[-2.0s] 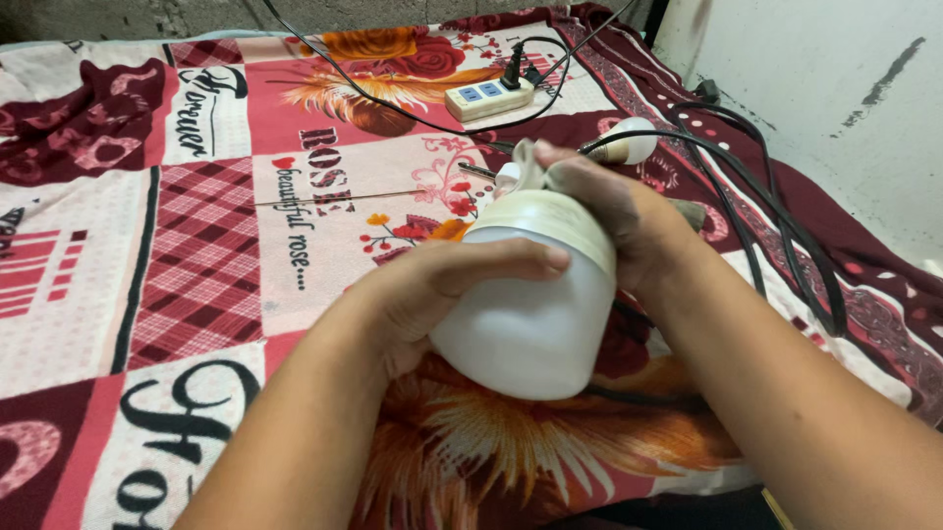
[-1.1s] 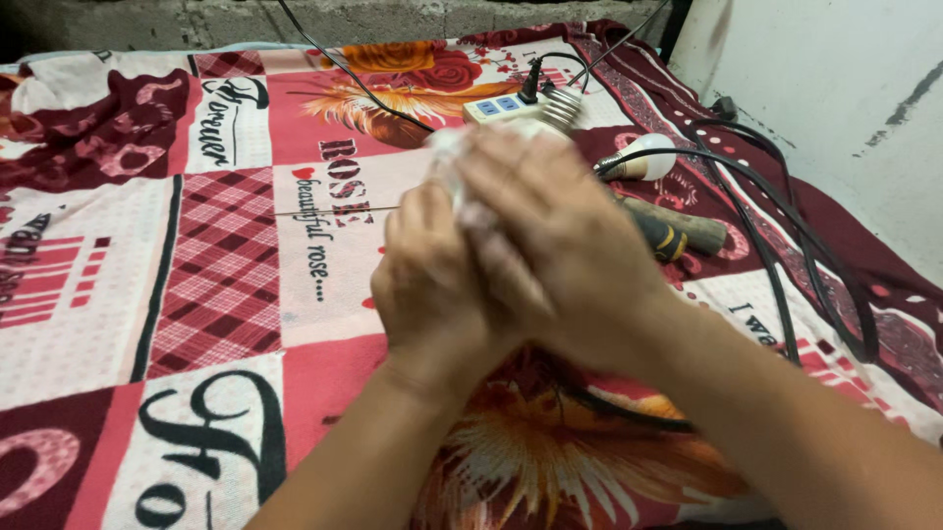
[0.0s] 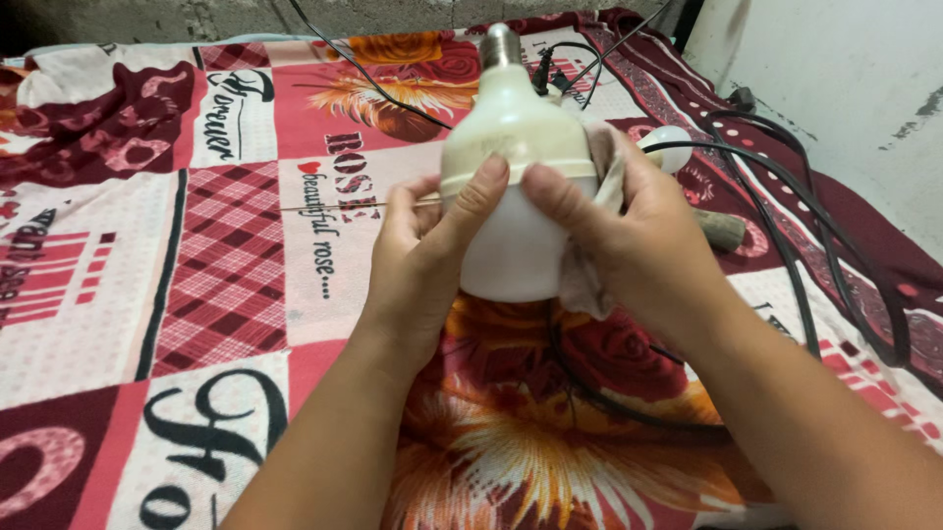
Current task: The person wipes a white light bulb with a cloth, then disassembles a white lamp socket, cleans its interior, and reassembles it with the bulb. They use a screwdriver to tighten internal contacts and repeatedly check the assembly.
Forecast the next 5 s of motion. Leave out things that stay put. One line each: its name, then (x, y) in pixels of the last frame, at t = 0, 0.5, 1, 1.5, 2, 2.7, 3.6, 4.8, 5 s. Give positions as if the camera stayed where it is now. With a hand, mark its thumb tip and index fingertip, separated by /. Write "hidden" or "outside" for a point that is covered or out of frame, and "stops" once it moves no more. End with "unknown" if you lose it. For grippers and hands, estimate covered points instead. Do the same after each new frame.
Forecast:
large white LED bulb: (516, 184) (492, 224) (482, 223) (450, 194) (439, 220) (466, 243) (470, 222) (460, 218) (487, 236)
grey-white cloth: (597, 221) (587, 254) (555, 268) (529, 268) (469, 245) (469, 238) (520, 216) (514, 247) (561, 229)
left hand: (489, 174)/(456, 172) (427, 151)/(518, 154) (426, 157)/(506, 161) (337, 152)/(451, 113) (352, 153)/(461, 138) (376, 152)/(485, 157) (400, 144)/(499, 155) (375, 168)/(478, 148) (413, 166)/(501, 164)
right hand: (530, 199)/(547, 137) (556, 175)/(516, 157) (544, 191)/(520, 127) (558, 165)/(523, 129) (462, 255)/(453, 164) (461, 258)/(463, 152) (480, 284)/(528, 150) (528, 222)/(517, 149) (538, 143)/(485, 130)

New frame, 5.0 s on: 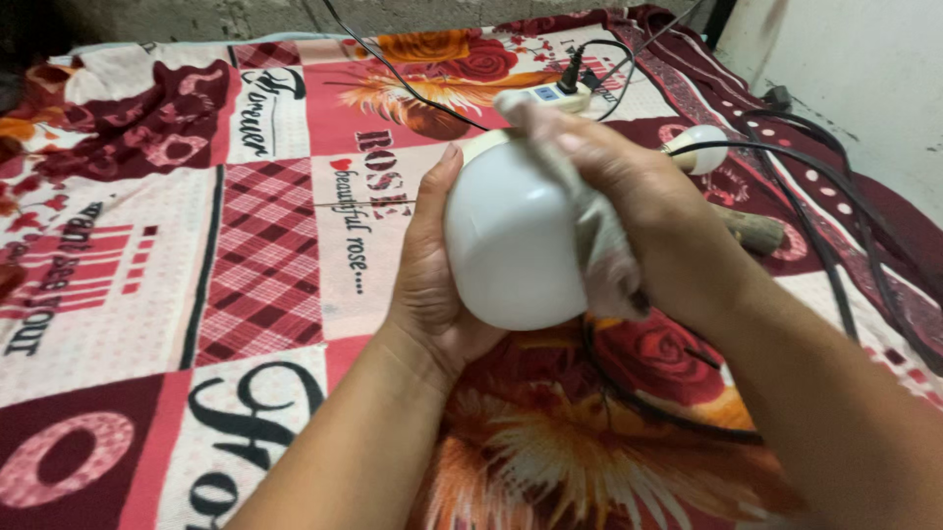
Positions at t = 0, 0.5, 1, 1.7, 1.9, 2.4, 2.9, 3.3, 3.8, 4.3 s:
large white LED bulb: (513, 228) (563, 252) (589, 284) (617, 322) (612, 317) (440, 213) (521, 181) stops
grey-white cloth: (592, 221) (623, 206) (695, 229) (716, 252) (714, 254) (665, 220) (691, 232) (707, 177) (724, 162) (761, 195)
white lamp socket with black cord: hidden hidden hidden hidden hidden (577, 197) (610, 172) (640, 150) (658, 194) (669, 169)
left hand: (442, 157)/(529, 154) (545, 209)/(562, 179) (498, 191)/(577, 181) (561, 234)/(583, 177) (534, 201)/(587, 192) (457, 110)/(320, 57) (598, 204)/(597, 167) (660, 175)/(593, 149) (682, 177)/(696, 210) (666, 131)/(713, 149)
right hand: (574, 132)/(514, 120) (577, 114)/(538, 182) (605, 115)/(546, 152) (626, 147)/(596, 159) (637, 138)/(609, 156) (690, 152)/(650, 177) (717, 216)/(684, 178) (697, 184)/(698, 143) (690, 175)/(677, 174) (747, 170)/(766, 126)

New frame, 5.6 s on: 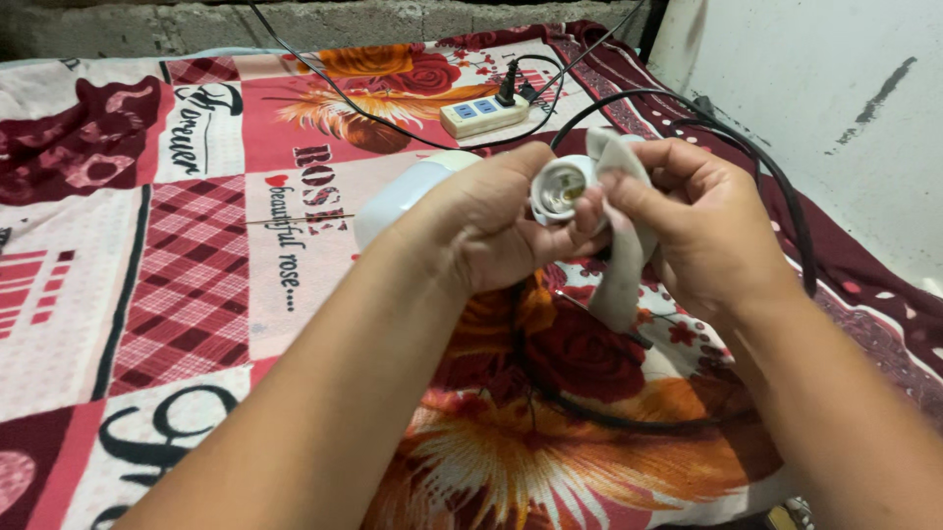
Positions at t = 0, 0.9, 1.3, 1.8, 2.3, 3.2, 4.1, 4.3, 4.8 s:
grey-white cloth: (622, 228) (623, 243) (620, 240) (571, 245) (570, 274) (580, 267) (580, 268) (581, 272) (613, 282)
white lamp socket with black cord: (564, 191) (559, 196) (533, 202) (514, 222) (519, 222) (532, 216) (543, 264) (543, 265) (513, 224)
left hand: (568, 157)/(603, 176) (566, 131)/(584, 188) (537, 133)/(533, 194) (507, 152)/(497, 210) (518, 171)/(515, 218) (557, 254)/(527, 193) (558, 303)/(548, 250) (551, 305)/(539, 256) (528, 250)/(512, 178)
right hand: (609, 179)/(603, 158) (610, 180)/(595, 181) (614, 164)/(595, 168) (553, 222)/(560, 202) (580, 223)/(575, 216) (582, 248)/(579, 233) (548, 243)/(547, 232) (534, 246)/(532, 231) (582, 314)/(580, 279)

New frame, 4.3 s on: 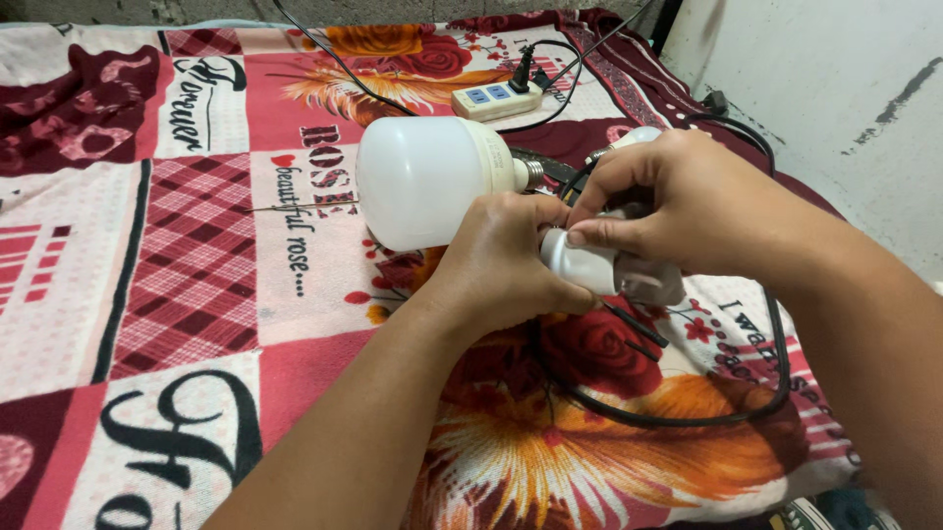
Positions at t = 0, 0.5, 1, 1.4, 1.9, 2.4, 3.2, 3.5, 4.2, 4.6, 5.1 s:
grey-white cloth: (648, 272) (665, 283) (686, 309) (686, 309) (686, 309) (686, 309) (686, 309) (686, 309) (684, 338) (684, 350) (670, 255)
white lamp socket with black cord: (581, 261) (552, 216) (559, 222) (558, 227) (558, 235) (562, 237) (562, 239) (562, 238) (557, 249) (557, 249) (564, 244)
thin black-handled screwdriver: (637, 325) (637, 325) (659, 186) (599, 195) (570, 213) (576, 217) (583, 210) (604, 204) (648, 276) (646, 331) (646, 331)
left hand: (587, 304)/(574, 251) (564, 245)/(552, 168) (565, 263)/(546, 178) (566, 269)/(548, 192) (563, 278)/(555, 199) (559, 276)/(559, 199) (558, 280)/(560, 198) (561, 277)/(559, 192) (558, 295)/(551, 222) (559, 294)/(552, 226) (558, 281)/(557, 213)
right hand: (574, 241)/(571, 225) (614, 314)/(614, 277) (664, 193)/(667, 178) (606, 202)/(606, 180) (582, 223)/(578, 198) (600, 223)/(594, 202) (614, 204)/(614, 185) (630, 196)/(623, 176) (635, 279)/(645, 270) (641, 322)/(652, 305) (669, 247)/(685, 239)

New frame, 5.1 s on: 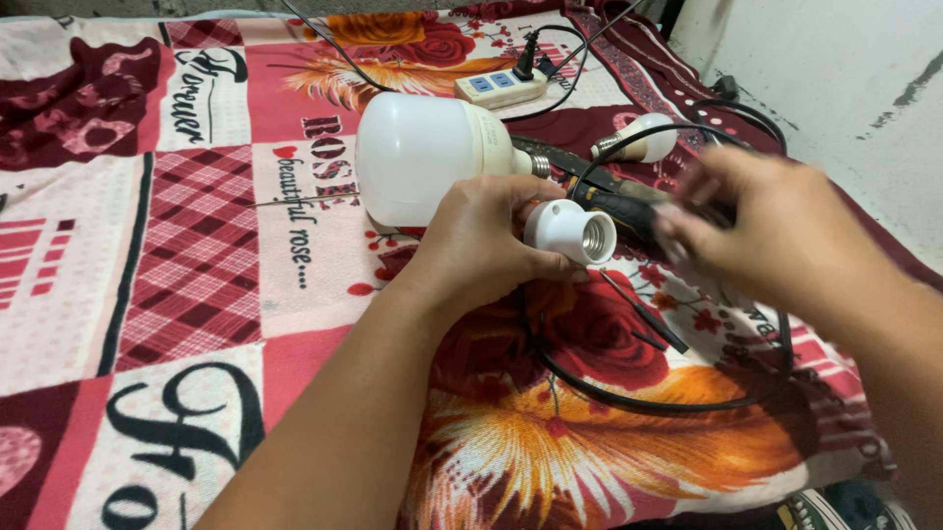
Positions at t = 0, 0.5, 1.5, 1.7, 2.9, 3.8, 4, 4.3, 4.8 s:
grey-white cloth: (681, 243) (626, 220) (651, 248) (637, 265) (638, 254) (635, 257) (641, 243) (611, 268) (662, 223)
white lamp socket with black cord: (570, 233) (575, 264) (584, 226) (584, 212) (557, 202) (561, 204) (565, 186) (560, 178) (576, 192)
left hand: (563, 270)/(563, 201) (566, 316)/(572, 255) (572, 269)/(575, 192) (579, 250)/(579, 179) (608, 253)/(573, 210) (603, 246)/(585, 185) (606, 217)/(582, 161) (592, 181)/(579, 150) (553, 123)/(597, 190)
right hand: (677, 235)/(694, 227) (573, 238)/(583, 227) (610, 197)/(604, 189) (621, 198)/(605, 192) (609, 206)/(598, 196) (622, 188)/(603, 182) (651, 162)/(630, 160) (628, 194)/(606, 189) (677, 144)/(674, 135)

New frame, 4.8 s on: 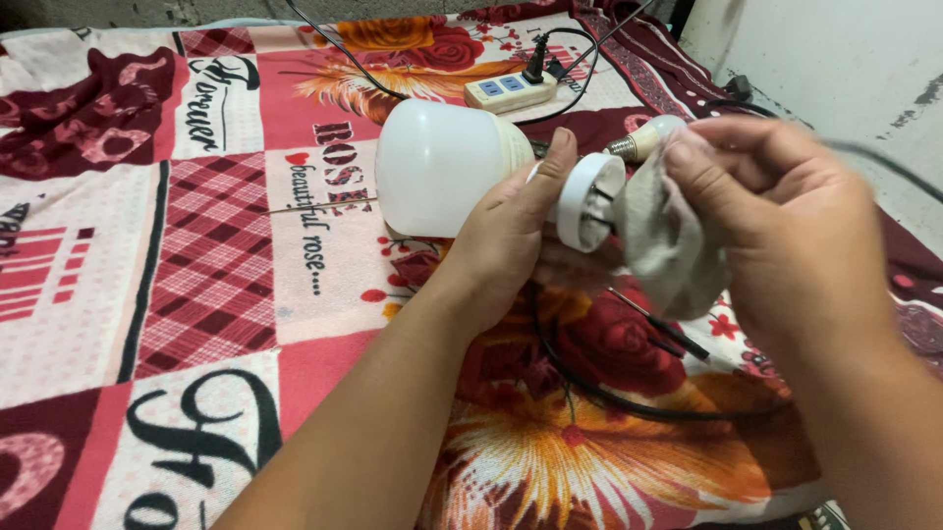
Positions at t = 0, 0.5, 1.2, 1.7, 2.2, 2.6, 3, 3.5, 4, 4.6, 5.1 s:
grey-white cloth: (667, 236) (662, 241) (647, 241) (617, 252) (603, 264) (604, 262) (611, 252) (580, 206) (649, 240) (640, 247) (644, 272)
white lamp socket with black cord: (585, 200) (578, 190) (571, 195) (566, 194) (567, 194) (564, 193) (559, 194) (561, 196) (565, 181) (574, 195) (575, 199)
left hand: (561, 134)/(606, 198) (537, 142)/(580, 200) (536, 155)/(578, 201) (534, 152)/(571, 200) (533, 158)/(576, 212) (533, 157)/(574, 206) (531, 153)/(574, 208) (530, 151)/(574, 209) (518, 145)/(576, 192) (538, 157)/(584, 216) (537, 159)/(583, 217)
right hand: (685, 153)/(682, 143) (645, 178)/(653, 159) (594, 187)/(601, 170) (579, 207)/(586, 204) (570, 200)/(572, 196) (576, 201)/(574, 190) (580, 191)/(584, 176) (573, 195)/(581, 185) (609, 171)/(614, 168) (594, 208)/(588, 196) (596, 215)/(607, 199)

